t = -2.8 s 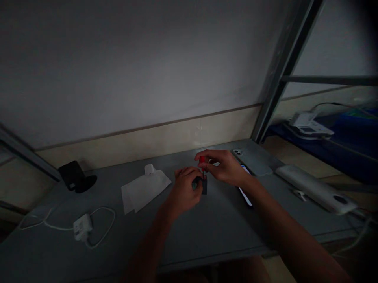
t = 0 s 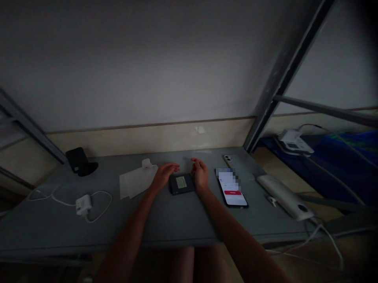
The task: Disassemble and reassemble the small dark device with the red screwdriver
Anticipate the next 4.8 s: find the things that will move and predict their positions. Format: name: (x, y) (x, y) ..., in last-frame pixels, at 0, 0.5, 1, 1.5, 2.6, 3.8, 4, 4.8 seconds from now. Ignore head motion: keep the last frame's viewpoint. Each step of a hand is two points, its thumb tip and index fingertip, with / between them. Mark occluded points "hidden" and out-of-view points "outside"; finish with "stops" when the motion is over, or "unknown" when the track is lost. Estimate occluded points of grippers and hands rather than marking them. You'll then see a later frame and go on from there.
left hand: (176, 166)/(180, 168) (177, 193)/(191, 181) (175, 191)/(184, 179) (182, 190)/(185, 179) (182, 179)/(181, 174) (188, 184)/(190, 179) stops

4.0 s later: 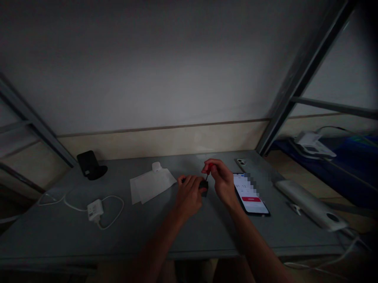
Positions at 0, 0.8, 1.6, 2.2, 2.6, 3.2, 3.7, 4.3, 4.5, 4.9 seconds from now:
left hand: (204, 189)/(206, 183) (205, 188)/(206, 184) (203, 184)/(206, 186) (205, 179)/(204, 182) (202, 182)/(200, 186) (200, 183)/(198, 186) stops
right hand: (212, 166)/(205, 164) (210, 167)/(204, 163) (207, 169)/(203, 166) (208, 168)/(204, 161) (209, 168)/(204, 162) (206, 170)/(204, 167) (208, 169)/(205, 167) stops

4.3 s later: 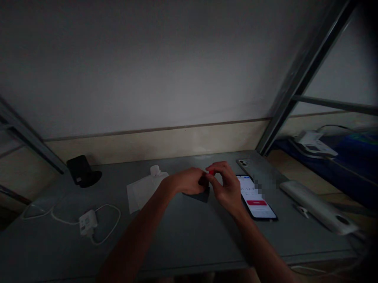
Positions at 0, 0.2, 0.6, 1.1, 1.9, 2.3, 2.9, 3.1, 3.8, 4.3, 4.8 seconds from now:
small dark device: (201, 196) (201, 195) (200, 195) (198, 191) (198, 191) (199, 191) (198, 191) (197, 190) (195, 189) (196, 185) (196, 184)
red screwdriver: (211, 172) (211, 173) (211, 171) (211, 173) (211, 174) (213, 174) (212, 171) (210, 174) (211, 175) (205, 165) (208, 164)
left hand: (205, 189)/(203, 192) (204, 189)/(203, 192) (205, 191)/(204, 191) (198, 193)/(197, 186) (196, 193)/(196, 186) (195, 193)/(195, 187) (195, 193)/(195, 187) (196, 193)/(196, 185) (199, 194)/(192, 183) (201, 189)/(191, 180) (201, 188)/(191, 180)
right hand: (211, 174)/(208, 172) (213, 173)/(208, 171) (213, 173)/(209, 170) (213, 173)/(208, 170) (212, 173)/(207, 168) (217, 171)/(210, 168) (211, 173)/(208, 168) (212, 174)/(207, 170) (213, 175)/(205, 172) (204, 159)/(199, 160) (207, 164)/(203, 161)

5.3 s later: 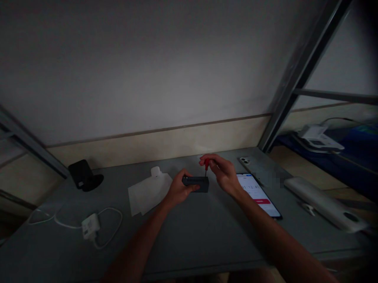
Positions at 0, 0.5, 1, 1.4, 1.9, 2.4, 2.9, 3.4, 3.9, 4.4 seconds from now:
small dark device: (196, 184) (196, 183) (196, 184) (196, 184) (197, 188) (205, 192) stops
red screwdriver: (207, 165) (207, 164) (206, 165) (207, 163) (208, 166) (200, 168) stops
left hand: (201, 187)/(190, 180) (200, 188)/(191, 180) (200, 188)/(191, 180) (200, 187)/(191, 180) (200, 190)/(195, 181) (204, 195)/(196, 184) (207, 196)/(203, 178) (207, 197)/(199, 185) stops
right hand: (208, 162)/(201, 160) (206, 163)/(203, 160) (207, 163)/(201, 158) (206, 163)/(202, 159) (207, 163)/(204, 161) (200, 166)/(198, 163) (198, 169)/(195, 167) stops

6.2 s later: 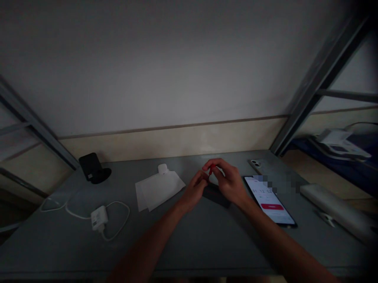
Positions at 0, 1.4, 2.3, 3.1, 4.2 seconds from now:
red screwdriver: (211, 170) hidden hidden hidden (236, 176)
left hand: (208, 181)/(210, 181) (202, 185)/(202, 186) (203, 188)/(201, 186) (184, 172)/(182, 175) (222, 197)/(217, 184)
right hand: (213, 169)/(207, 169) (226, 199)/(225, 185) (227, 201)/(223, 189) (228, 200)/(223, 189) (240, 175)/(232, 173)

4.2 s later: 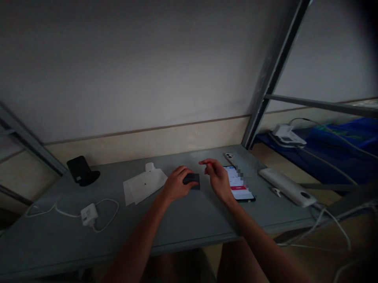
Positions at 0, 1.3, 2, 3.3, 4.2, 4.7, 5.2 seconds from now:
red screwdriver: (207, 165) (198, 155) (198, 155) (196, 160) stops
right hand: (209, 164)/(204, 163) (199, 153)/(197, 155) (198, 153)/(197, 155) (196, 157)/(191, 158) (195, 158)/(193, 159) stops

